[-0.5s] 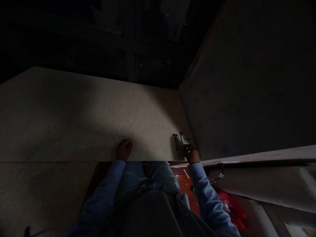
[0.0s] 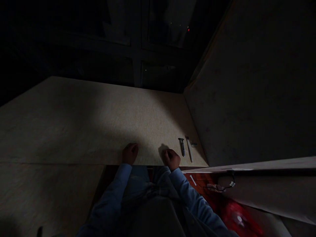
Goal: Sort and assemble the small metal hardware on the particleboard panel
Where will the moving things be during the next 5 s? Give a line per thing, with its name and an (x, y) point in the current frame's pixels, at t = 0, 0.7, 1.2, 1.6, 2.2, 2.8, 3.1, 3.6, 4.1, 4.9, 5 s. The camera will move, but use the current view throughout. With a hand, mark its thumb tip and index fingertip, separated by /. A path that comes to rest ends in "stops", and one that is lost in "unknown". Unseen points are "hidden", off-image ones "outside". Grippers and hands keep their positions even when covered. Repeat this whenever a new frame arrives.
metal razor handle: (183, 148) (182, 146) (181, 147) (169, 147) (145, 145) (140, 148) stops
white toothbrush: (189, 149) (189, 149) (189, 149) (189, 149) (189, 149) (191, 148) (191, 147) (176, 146) (148, 144) stops
black razor cartridge head: (181, 139) (181, 138) (178, 140) (169, 140) (145, 139) (141, 137) stops
left hand: (137, 146)/(138, 146) (137, 146)/(138, 146) (137, 146)/(138, 146) (137, 146)/(138, 145) (149, 145)/(147, 145) (141, 144)/(141, 144) stops
right hand: (165, 151)/(164, 152) (180, 149)/(177, 147) (179, 150)/(180, 149) (171, 150)/(170, 150) (149, 151)/(148, 149) (190, 152)/(189, 151) (189, 151)/(190, 150) (176, 150)/(177, 151) (149, 145)/(151, 146) (194, 146)/(195, 142) (195, 148)/(195, 142)

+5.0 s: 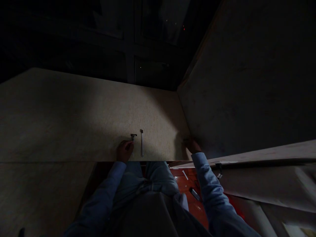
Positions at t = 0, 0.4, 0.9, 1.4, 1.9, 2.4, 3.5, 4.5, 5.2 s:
metal razor handle: (132, 142) (132, 142) (132, 142) (132, 142) (132, 142) (132, 142) (146, 151) (140, 149) (140, 160)
clear plastic blade case: (185, 142) (175, 141) (156, 140) (154, 141) stops
black razor cartridge head: (134, 135) (134, 135) (134, 135) (133, 136) (133, 135) (134, 136) (149, 139) (147, 144) (147, 154)
left hand: (132, 143)/(133, 143) (132, 143)/(132, 143) (132, 143)/(133, 143) (132, 144)/(133, 143) (132, 144)/(134, 144) (132, 143)/(133, 142) (148, 148)/(145, 141) (145, 149)/(143, 145) (144, 160)/(143, 154)
right hand: (186, 143)/(187, 138) (175, 144)/(174, 141) (156, 146)/(156, 139) (156, 145)/(157, 139) (156, 145)/(155, 138) (157, 143)/(157, 140) (160, 146)/(156, 146) (160, 146)/(158, 145) (147, 159)/(147, 151)

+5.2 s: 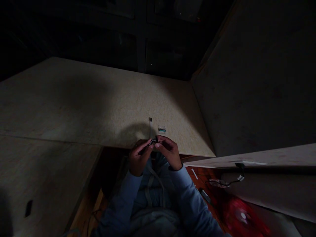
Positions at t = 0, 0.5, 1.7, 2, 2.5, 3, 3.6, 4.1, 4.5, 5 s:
metal razor handle: (148, 146) (159, 155) (158, 175) (153, 162) (143, 143) (143, 133) (142, 132) stops
black razor cartridge head: (156, 140) (160, 144) (169, 151) (170, 148) (173, 145) (172, 141) (167, 126) (174, 134) (174, 136) (173, 133)
left hand: (152, 147)/(152, 140) (154, 151)/(157, 144) (156, 157)/(158, 149) (152, 151)/(153, 143) (144, 138)/(145, 134) (144, 130)/(144, 128) (143, 129)/(143, 126) (141, 131)/(143, 128) stops
right hand: (155, 146)/(156, 138) (159, 150)/(160, 142) (169, 159)/(167, 147) (169, 155)/(169, 144) (177, 150)/(170, 144) (177, 145)/(170, 139) (169, 129)/(164, 125) (179, 137)/(168, 132) (180, 139)/(168, 134) (172, 137)/(172, 131)

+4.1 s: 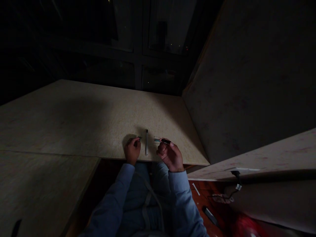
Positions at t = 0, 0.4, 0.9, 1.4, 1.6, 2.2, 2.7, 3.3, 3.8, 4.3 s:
white toothbrush: (146, 142) (146, 142) (146, 142) (146, 142) (146, 142) (149, 140) (152, 141) (154, 152) (158, 151) (159, 151)
black razor cartridge head: (166, 141) (166, 142) (165, 140) (166, 141) (165, 142) (168, 142) (169, 142) (168, 144) (167, 147) (169, 148)
left hand: (138, 141)/(139, 139) (138, 142)/(139, 139) (137, 141)/(138, 138) (136, 141)/(137, 138) (137, 141)/(138, 138) (148, 145)/(148, 143) (153, 148)/(150, 142) (156, 150)/(160, 153) (159, 155)/(161, 147) (159, 155)/(161, 146)
right hand: (171, 143)/(161, 140) (171, 145)/(161, 141) (165, 144)/(165, 139) (163, 145)/(167, 139) (163, 146)/(166, 140) (166, 146)/(168, 140) (167, 145)/(169, 140) (169, 147)/(166, 141) (167, 150)/(164, 142) (170, 152)/(165, 144)

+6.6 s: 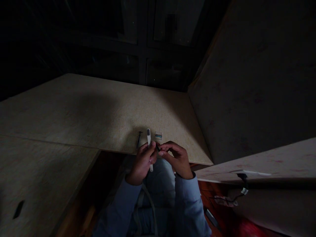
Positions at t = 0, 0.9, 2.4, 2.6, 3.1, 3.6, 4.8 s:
white toothbrush: (150, 149) (156, 149) (159, 148) (163, 151) (161, 148) hidden (149, 134)
black razor cartridge head: (159, 147) (168, 146) (169, 148) (172, 148) (173, 145) (171, 143) (200, 144)
left hand: (156, 142)/(158, 147) (157, 144)/(161, 153) (162, 150)/(163, 154) (163, 151)/(164, 160) (161, 149)/(164, 154) unknown
right hand: (159, 154)/(160, 149) (163, 151)/(167, 141) (167, 155)/(167, 142) (169, 152)/(170, 140) (171, 151)/(170, 140) (168, 148)/(169, 138) (199, 148)/(199, 143)

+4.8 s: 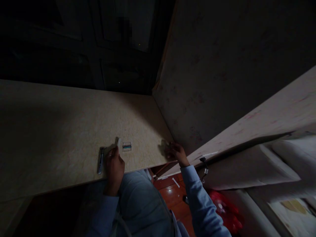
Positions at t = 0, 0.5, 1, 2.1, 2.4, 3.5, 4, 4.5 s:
white toothbrush: (115, 149) (117, 149) (118, 150) (118, 150) (117, 151) (123, 155) (142, 155) (167, 145)
left hand: (118, 154)/(120, 145) (119, 154)/(120, 147) (119, 155)/(119, 148) (119, 155)/(119, 149) (117, 156)/(119, 149) (123, 157)/(123, 152) (136, 161)/(137, 155) (131, 162)/(132, 158)
right hand: (169, 149)/(169, 144) (172, 147)/(168, 144) (170, 146)/(170, 144) (174, 146)/(172, 147) (174, 148)/(172, 146) (126, 160)/(124, 156) (143, 150)/(143, 153) (167, 145)/(166, 149)

